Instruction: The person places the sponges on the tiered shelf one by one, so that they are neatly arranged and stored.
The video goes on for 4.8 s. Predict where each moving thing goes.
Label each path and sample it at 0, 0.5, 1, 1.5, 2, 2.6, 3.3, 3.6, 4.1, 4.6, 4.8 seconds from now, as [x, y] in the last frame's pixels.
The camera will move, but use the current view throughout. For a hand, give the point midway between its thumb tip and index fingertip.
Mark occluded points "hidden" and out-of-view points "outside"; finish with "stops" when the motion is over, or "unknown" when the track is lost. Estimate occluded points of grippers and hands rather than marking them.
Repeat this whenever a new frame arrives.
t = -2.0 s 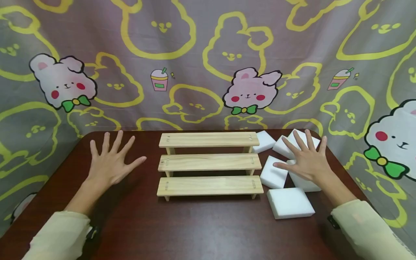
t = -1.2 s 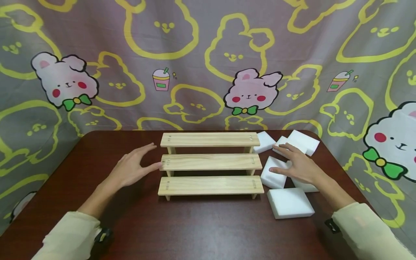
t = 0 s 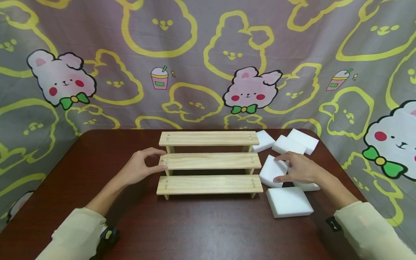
white rectangular sponge: [274, 171] [271, 167] [270, 166] [271, 159] [274, 146] [278, 134] [260, 130] [250, 130] [236, 132] [224, 131] [220, 132]
right hand: [274, 171] [275, 165] [273, 164] [278, 159] [283, 149] [288, 138] [269, 133] [260, 133] [246, 134] [235, 133] [231, 133]

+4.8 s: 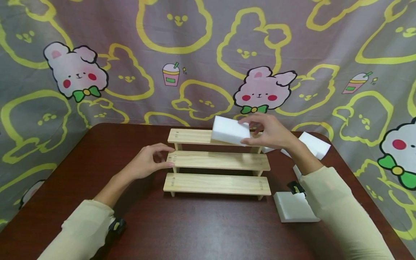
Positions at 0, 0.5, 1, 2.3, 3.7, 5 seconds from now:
white rectangular sponge: [231, 131] [223, 131] [214, 131] [198, 130] stops
right hand: [241, 133] [233, 133] [224, 132] [208, 132] [223, 129] [276, 139]

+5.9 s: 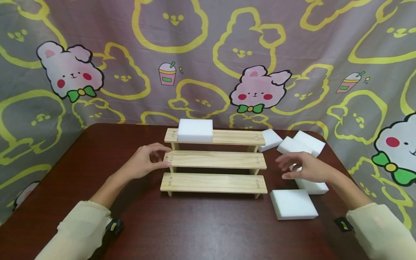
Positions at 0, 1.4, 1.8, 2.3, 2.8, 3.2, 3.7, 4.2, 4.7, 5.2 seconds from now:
white rectangular sponge: [294, 204] [284, 183] [278, 177] [276, 171] [277, 165] [282, 157] [285, 147] [286, 141] [284, 134] [282, 131]
right hand: [280, 170] [285, 177] [280, 180] [279, 178] [283, 171] [290, 162] [295, 153] [296, 147] [295, 140] [293, 136]

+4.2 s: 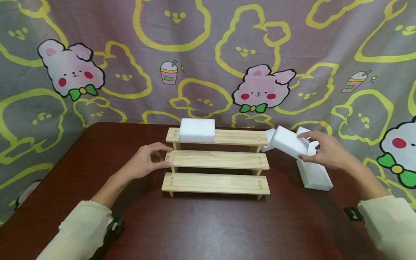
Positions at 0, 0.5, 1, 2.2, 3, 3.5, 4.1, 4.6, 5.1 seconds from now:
white rectangular sponge: [290, 142] [289, 135] [286, 132] [269, 132] [260, 131] [250, 131] [239, 133] stops
right hand: [299, 148] [298, 141] [297, 136] [280, 136] [270, 135] [259, 133] [249, 134] [248, 134] [254, 132]

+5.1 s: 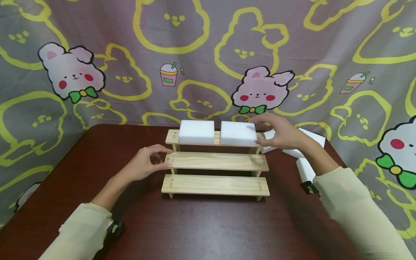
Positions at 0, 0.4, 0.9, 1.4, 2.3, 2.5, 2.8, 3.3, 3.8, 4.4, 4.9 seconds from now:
white rectangular sponge: [306, 170] [306, 170] [306, 170] [314, 175] [300, 179] [302, 178] [303, 176] [303, 170] [303, 166] [297, 164] [286, 163]
right hand: [253, 133] [274, 136] [299, 153] [306, 169] [297, 175] [303, 178] [303, 177] [303, 171] [304, 168] [302, 168] [296, 167]

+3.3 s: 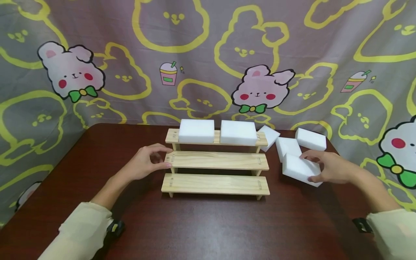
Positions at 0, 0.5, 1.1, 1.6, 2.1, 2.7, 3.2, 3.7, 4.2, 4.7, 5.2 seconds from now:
white rectangular sponge: [302, 170] [302, 166] [296, 164] [287, 164] [281, 166] [271, 169] [262, 169] [253, 167] [240, 166] [230, 166] [216, 165]
right hand: [304, 171] [304, 167] [302, 167] [296, 166] [288, 168] [280, 172] [272, 173] [262, 171] [253, 171] [242, 171] [229, 169]

